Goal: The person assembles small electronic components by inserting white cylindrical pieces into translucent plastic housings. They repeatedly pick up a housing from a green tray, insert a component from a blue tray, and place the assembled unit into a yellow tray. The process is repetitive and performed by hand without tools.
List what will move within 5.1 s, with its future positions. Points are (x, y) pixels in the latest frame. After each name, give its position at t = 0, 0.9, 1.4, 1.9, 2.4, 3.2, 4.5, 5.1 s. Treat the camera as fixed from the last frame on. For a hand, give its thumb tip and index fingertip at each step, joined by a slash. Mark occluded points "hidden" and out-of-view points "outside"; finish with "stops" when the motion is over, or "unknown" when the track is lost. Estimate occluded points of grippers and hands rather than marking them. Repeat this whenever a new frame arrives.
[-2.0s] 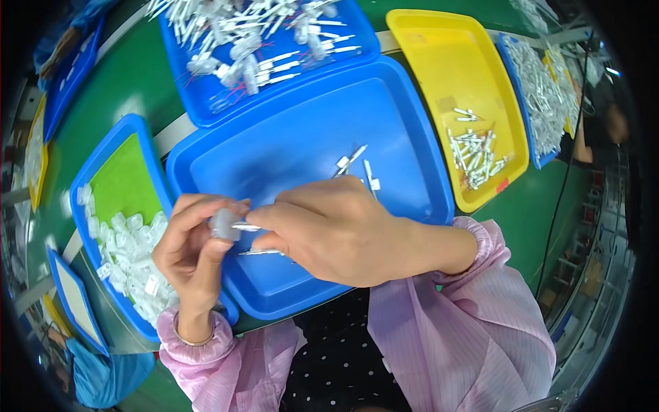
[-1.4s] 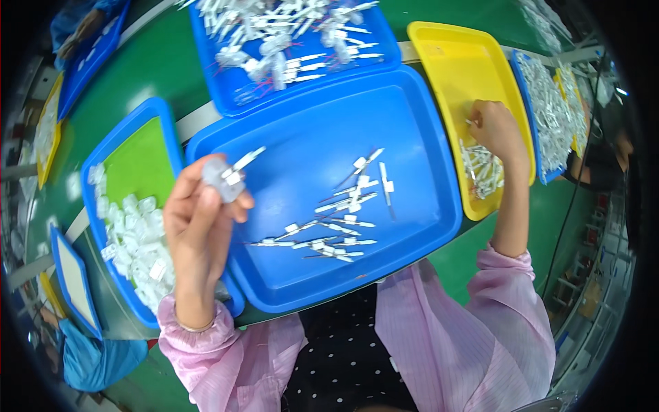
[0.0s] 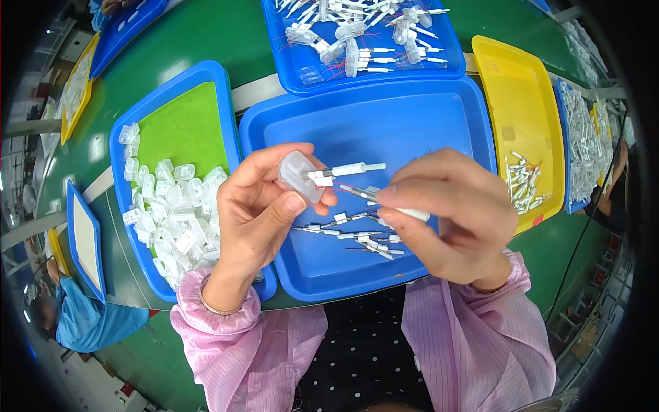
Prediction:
white cylindrical wired component: (348, 170) (348, 173) (351, 177) (347, 177) (351, 183) (359, 172) hidden hidden
white cylindrical wired component: (389, 203) (355, 224) (368, 236) (363, 235) (359, 230) (365, 185) hidden hidden
translucent plastic housing: hidden hidden hidden hidden hidden hidden (186, 137) (307, 170)
left hand: (301, 196)/(305, 146) (297, 199)/(308, 150) (301, 202)/(308, 150) (296, 202)/(304, 148) (301, 205)/(306, 151) (309, 205)/(318, 165) (189, 136)/(181, 143) (307, 182)/(305, 152)
right hand: (394, 211)/(391, 195) (382, 245)/(375, 235) (370, 237)/(369, 222) (369, 233)/(367, 222) (365, 236)/(368, 228) (349, 195)/(342, 181) (372, 238)/(363, 232) (336, 227)/(325, 209)

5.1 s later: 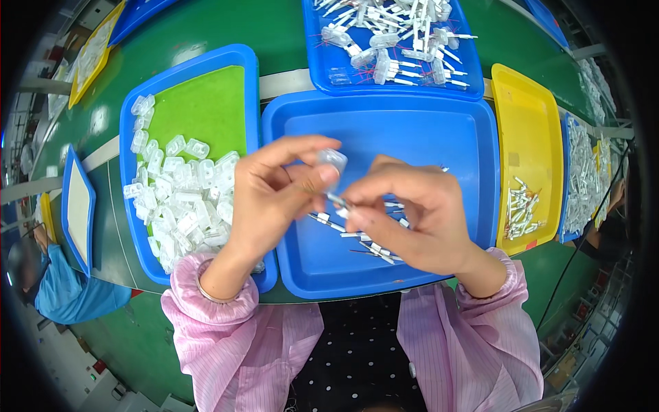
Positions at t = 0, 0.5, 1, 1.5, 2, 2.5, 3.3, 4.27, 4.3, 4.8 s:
translucent plastic housing: (331, 165) (337, 180) (356, 211) (312, 177) (312, 178) (320, 186) (310, 197) (323, 168) (324, 170) (325, 177)
white cylindrical wired component: (341, 203) (329, 223) (335, 252) (402, 184) (387, 186) (385, 204) (350, 207) (349, 167) (353, 168) (378, 182)
white cylindrical wired component: hidden hidden hidden hidden hidden hidden hidden (419, 193) (413, 193) (388, 218)
left hand: (330, 177)/(330, 147) (321, 179)/(340, 150) (342, 227)/(350, 200) (290, 185)/(322, 133) (300, 188)/(324, 138) (321, 204)/(330, 155) (332, 223)/(326, 174) (317, 177)/(337, 140) (318, 179)/(339, 142) (326, 193)/(339, 149)
right hand: (355, 223)/(348, 204) (344, 225)/(331, 218) (347, 248)/(340, 243) (402, 192)/(405, 174) (401, 196)/(405, 178) (394, 211)/(398, 192) (359, 224)/(370, 202) (442, 201)/(444, 186) (434, 203)/(435, 188) (408, 234)/(405, 228)

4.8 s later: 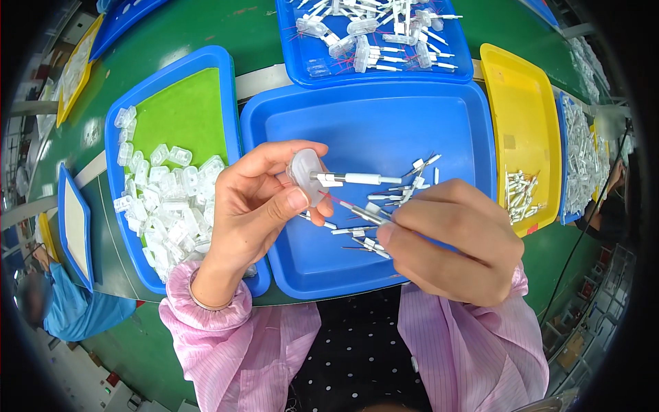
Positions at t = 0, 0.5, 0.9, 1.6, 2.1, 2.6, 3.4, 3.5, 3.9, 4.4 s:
translucent plastic housing: (307, 176) (316, 183) (319, 183) (317, 187) (308, 181) (309, 41) (303, 54) stops
white cylindrical wired component: (360, 178) (368, 174) (372, 185) (364, 188) (366, 185) hidden hidden hidden hidden hidden
white cylindrical wired component: (373, 216) (373, 180) (372, 204) (360, 194) (367, 198) hidden hidden hidden hidden hidden
translucent plastic housing: hidden hidden hidden hidden hidden hidden hidden hidden (200, 90) (252, 110)
left hand: (305, 194)/(318, 146) (322, 201)/(326, 157) (329, 204)/(317, 167) (327, 216)/(323, 173) (317, 205)/(312, 159) (315, 47)/(294, 37) (132, 110)/(126, 114) (130, 106)/(124, 111) (212, 80)/(206, 67) (245, 118)/(257, 76)
right hand: (397, 232)/(391, 228) (363, 196)/(362, 178) (346, 201)/(351, 191) (352, 195)/(360, 187) (339, 203)/(340, 193) unknown

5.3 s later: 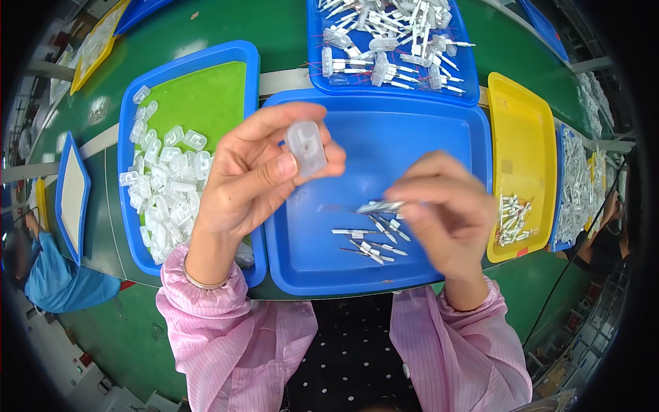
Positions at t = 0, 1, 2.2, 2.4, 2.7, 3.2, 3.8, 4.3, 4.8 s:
translucent plastic housing: (306, 147) (329, 175) (333, 183) (332, 186) (332, 182) (333, 188) (336, 181) (337, 167) (342, 183)
white cylindrical wired component: (383, 206) (408, 187) (387, 208) (393, 204) (392, 199) (396, 206) (388, 199) (380, 188) (372, 193)
left hand: (291, 161)/(313, 103) (325, 191)/(343, 139) (327, 209)/(344, 155) (325, 212)/(343, 159) (327, 208)/(342, 156) (329, 210)/(347, 163) (337, 201)/(349, 157) (330, 172)/(343, 138) (340, 199)/(350, 151)
right hand: (391, 210)/(392, 198) (407, 193)/(414, 176) (392, 218)/(392, 201) (396, 214)/(398, 197) (403, 213)/(404, 194) (401, 216)/(401, 203) (392, 206)/(397, 194) (378, 193)/(385, 187) (379, 197)/(383, 193)

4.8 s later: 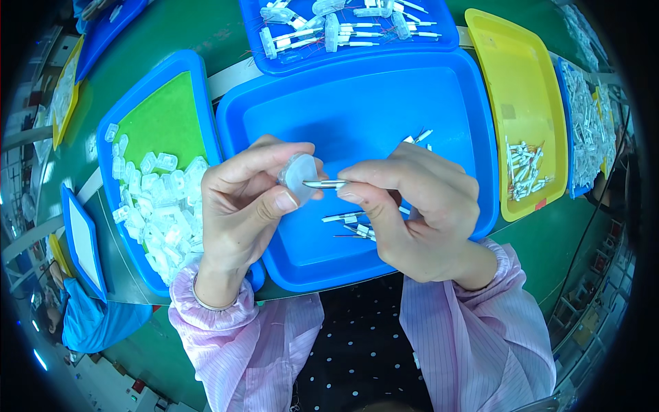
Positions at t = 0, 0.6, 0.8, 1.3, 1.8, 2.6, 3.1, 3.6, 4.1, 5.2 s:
translucent plastic housing: (299, 179) (308, 192) (319, 209) (284, 157) (326, 148) (327, 168) (325, 173) (342, 162) hidden hidden
white cylindrical wired component: (336, 184) (324, 196) (336, 213) (320, 163) (363, 143) (385, 165) (388, 173) (404, 159) hidden hidden
white cylindrical wired component: hidden hidden hidden hidden (525, 152) (406, 222) (385, 183) (403, 165) hidden hidden
left hand: (299, 199)/(302, 140) (322, 221)/(307, 177) (325, 239)/(316, 186) (277, 172)/(277, 131) (320, 164)/(322, 106) (329, 198)/(320, 122) (329, 204)/(320, 151) (312, 180)/(306, 120) (123, 147)/(124, 127) (279, 154)/(295, 116)
right hand: (349, 184)/(350, 180) (339, 202)/(341, 194) (354, 223)/(360, 205) (513, 168)/(513, 167) (520, 152)/(523, 144) (399, 216)/(414, 199) (362, 197)/(362, 177) (378, 170)/(381, 167) outside (403, 171)/(412, 165)

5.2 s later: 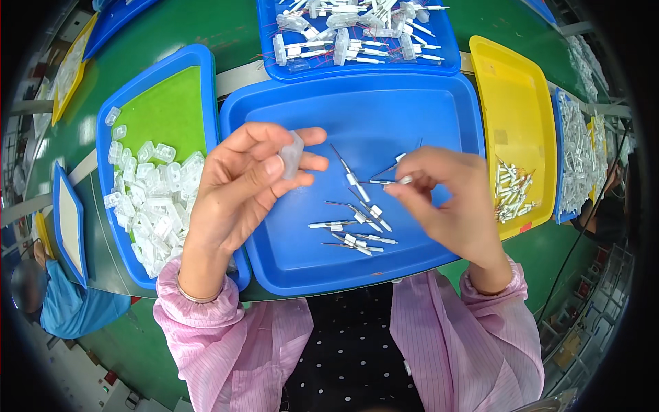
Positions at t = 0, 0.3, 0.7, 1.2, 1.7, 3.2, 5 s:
translucent plastic housing: (290, 156) (293, 162) (286, 183) (290, 185) (309, 191) (303, 165) (301, 174)
white cylindrical wired component: (404, 180) (397, 157) (374, 164) (367, 202) (342, 193) (329, 168) (355, 175)
white cylindrical wired component: hidden hidden hidden hidden hidden (455, 191) (380, 223)
left hand: (282, 156)/(299, 122) (280, 171)/(307, 128) (238, 159)/(312, 158) (260, 175)/(308, 162) (314, 213)/(323, 162) (297, 180)/(313, 134) (307, 201)/(314, 143)
right hand: (396, 185)/(405, 180) (412, 163)/(413, 139) (392, 167)/(393, 150) (403, 212)/(397, 199) (366, 191)/(361, 180) (449, 199)/(459, 185) (383, 223)/(384, 207)

